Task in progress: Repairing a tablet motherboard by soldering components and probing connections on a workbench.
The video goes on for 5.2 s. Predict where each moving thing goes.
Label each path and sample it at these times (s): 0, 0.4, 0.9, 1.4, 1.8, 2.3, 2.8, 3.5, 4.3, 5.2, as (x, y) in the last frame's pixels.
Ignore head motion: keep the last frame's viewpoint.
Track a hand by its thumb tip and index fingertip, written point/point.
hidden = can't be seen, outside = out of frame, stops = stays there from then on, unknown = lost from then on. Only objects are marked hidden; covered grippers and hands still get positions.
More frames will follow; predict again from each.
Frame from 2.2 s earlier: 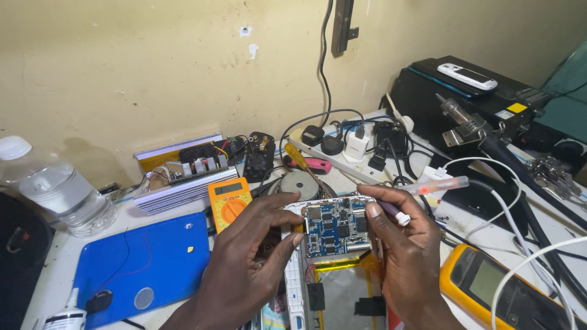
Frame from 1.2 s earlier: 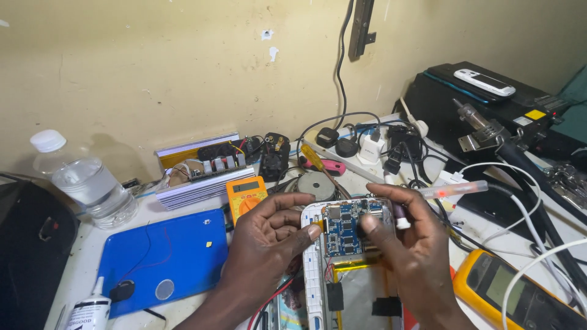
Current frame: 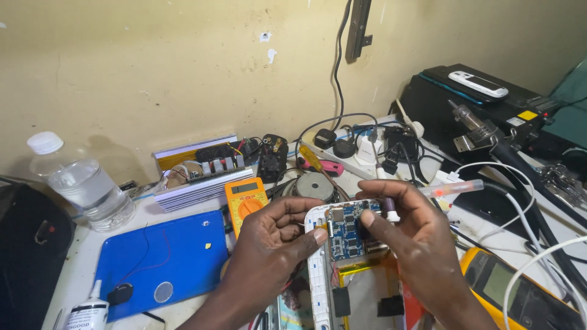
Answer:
opened white tablet with blue motherboard: (354, 271) (339, 252) (330, 236) (313, 241) (314, 246) (313, 253) (310, 248) (309, 242) (312, 244) (314, 247)
small purple and white screwdriver: (387, 198) (394, 197) (392, 199) (368, 190) (374, 186) (350, 206) (364, 187) (355, 205) (360, 206) (362, 205)
left hand: (328, 234)/(326, 208) (307, 211)/(307, 194) (302, 202)/(306, 181) (308, 216)/(296, 182) (314, 221)/(300, 191) (316, 225)/(310, 192) (312, 220)/(300, 192) (307, 216)/(292, 186) (310, 219)/(294, 190) (312, 223)/(298, 191)
right hand: (364, 215)/(362, 189) (384, 204)/(375, 180) (358, 231)/(376, 191) (345, 237)/(350, 204) (343, 233)/(351, 201) (343, 235)/(341, 221) (337, 241)/(347, 211) (340, 233)/(344, 213) (345, 229)/(351, 212) (340, 229)/(346, 215)

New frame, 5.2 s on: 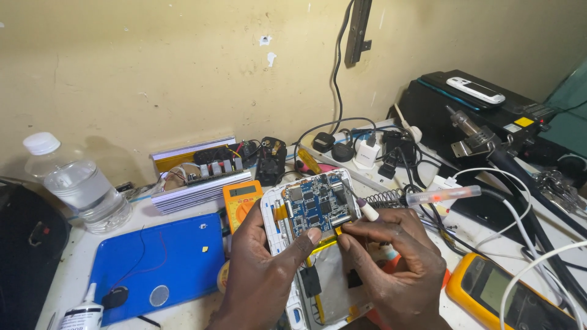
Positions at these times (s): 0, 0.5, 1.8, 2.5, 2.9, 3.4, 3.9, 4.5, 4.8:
opened white tablet with blue motherboard: (319, 252) (320, 250) (317, 257) (322, 261) (319, 255) (309, 252) (286, 234) (328, 322) (322, 327)
small purple and white screwdriver: (367, 210) (370, 212) (382, 202) (382, 224) (383, 220) hidden hidden (321, 237) (321, 237)
soldering iron with translucent handle: (430, 196) (430, 196) (430, 196) (430, 196) (430, 196) (430, 196) (435, 197) (481, 229) (354, 291)
left hand: (317, 228)/(302, 195) (320, 228)/(302, 195) (331, 235)/(299, 199) (336, 239)/(301, 203) (313, 219)/(295, 194) (276, 193)/(284, 184) (254, 170)/(263, 166) outside outside
right hand: (345, 234)/(352, 220) (348, 233)/(357, 225) (352, 235)/(363, 217) (346, 232)/(360, 201) (349, 227)/(354, 195) (366, 219)/(350, 203) (416, 204)/(417, 231) (470, 228)/(476, 220) (360, 322)/(359, 308)

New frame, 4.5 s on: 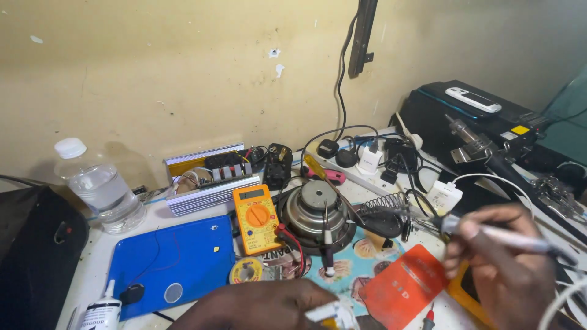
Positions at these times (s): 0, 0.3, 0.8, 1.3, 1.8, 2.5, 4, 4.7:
opened white tablet with blue motherboard: (334, 317) (329, 320) (309, 315) (309, 315) (309, 315) (309, 315) (341, 257) (346, 248)
soldering iron with translucent handle: (477, 231) (358, 290) (404, 234) (374, 245) (427, 239) (431, 250) (400, 189) (409, 186)
dark gray abrasive strip: hidden hidden (351, 234) (339, 247) (322, 221) (325, 221) hidden hidden
left hand: outside outside (353, 256)/(360, 258) (337, 229)/(360, 244) (309, 244)/(317, 210) (313, 240)/(315, 208) (312, 192)/(310, 211) (320, 234)/(311, 244)
right hand: (467, 231)/(473, 223) (364, 322)/(362, 308) (376, 240)/(398, 235) (372, 300)/(361, 261) (421, 240)/(421, 230) (413, 255)/(425, 242) (367, 211)/(379, 178) (374, 204)/(393, 173)

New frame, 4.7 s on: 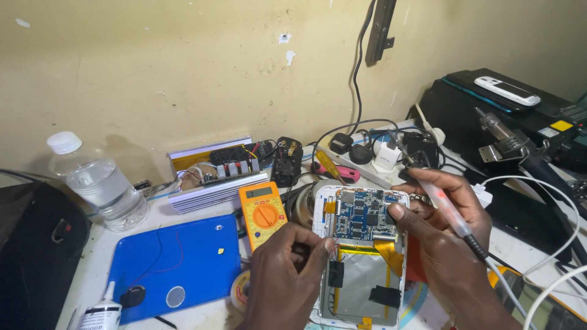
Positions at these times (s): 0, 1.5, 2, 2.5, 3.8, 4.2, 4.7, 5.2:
opened white tablet with blue motherboard: (360, 258) (364, 261) (368, 259) (363, 254) (358, 256) (359, 256) (357, 256) (350, 266)
soldering iron with translucent handle: (435, 191) (441, 192) (443, 191) (442, 191) (434, 191) (435, 192) (435, 191) (431, 205)
left hand: (331, 239)/(321, 250) (329, 248)/(328, 235) (333, 255)/(338, 244) (329, 239)/(324, 236) (333, 237)/(326, 218) (333, 243)/(339, 232) (335, 242)/(336, 240) (341, 247)/(340, 241)
right hand: (393, 210)/(415, 174) (396, 211)/(420, 174) (399, 208)/(423, 172) (399, 207)/(423, 173) (393, 209)/(419, 174) (394, 208)/(418, 175) (392, 209)/(419, 175) (383, 212)/(408, 185)

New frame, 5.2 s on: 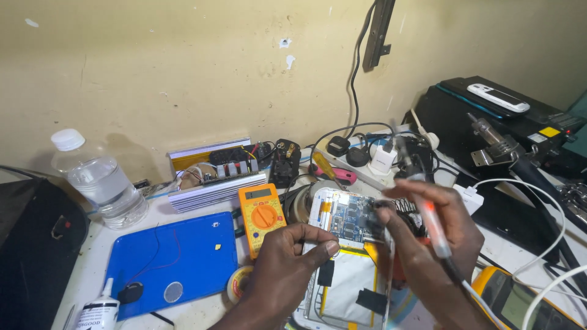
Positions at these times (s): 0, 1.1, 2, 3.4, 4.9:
opened white tablet with blue motherboard: (347, 262) (343, 259) (343, 234) (344, 235) (356, 253)
soldering iron with translucent handle: (425, 204) (430, 198) (428, 222) (427, 222) (413, 221)
left hand: (338, 245)/(337, 239) (333, 234)/(330, 239) (327, 219)/(324, 219) (328, 221)/(323, 224) (346, 261)/(337, 262)
right hand: (379, 211)/(403, 185) (441, 197)/(413, 182) (436, 212)/(437, 217) (436, 207)/(433, 220) (369, 237)/(383, 198)

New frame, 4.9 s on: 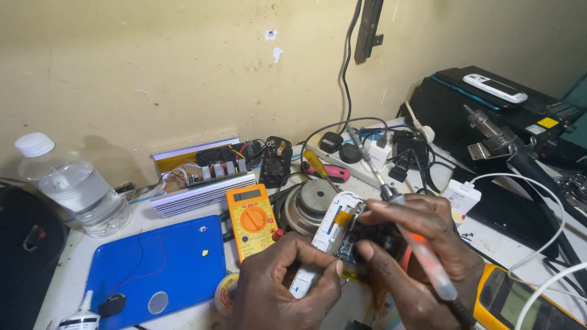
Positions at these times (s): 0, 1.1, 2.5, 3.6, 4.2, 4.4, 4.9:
opened white tablet with blue motherboard: (349, 261) (347, 264) (325, 242) (320, 241) stops
soldering iron with translucent handle: (408, 227) (399, 228) (432, 274) (419, 274) (423, 281) stops
left hand: (338, 269)/(329, 270) (330, 277)/(322, 283) (301, 226)/(260, 206) (300, 234)/(265, 211) (296, 228)/(259, 210) stops
right hand: (362, 245)/(376, 203) (335, 253)/(369, 200) (409, 281)/(422, 251) (391, 273)/(408, 256) (401, 279)/(405, 258) (392, 279)/(389, 273) (398, 283)/(395, 255)

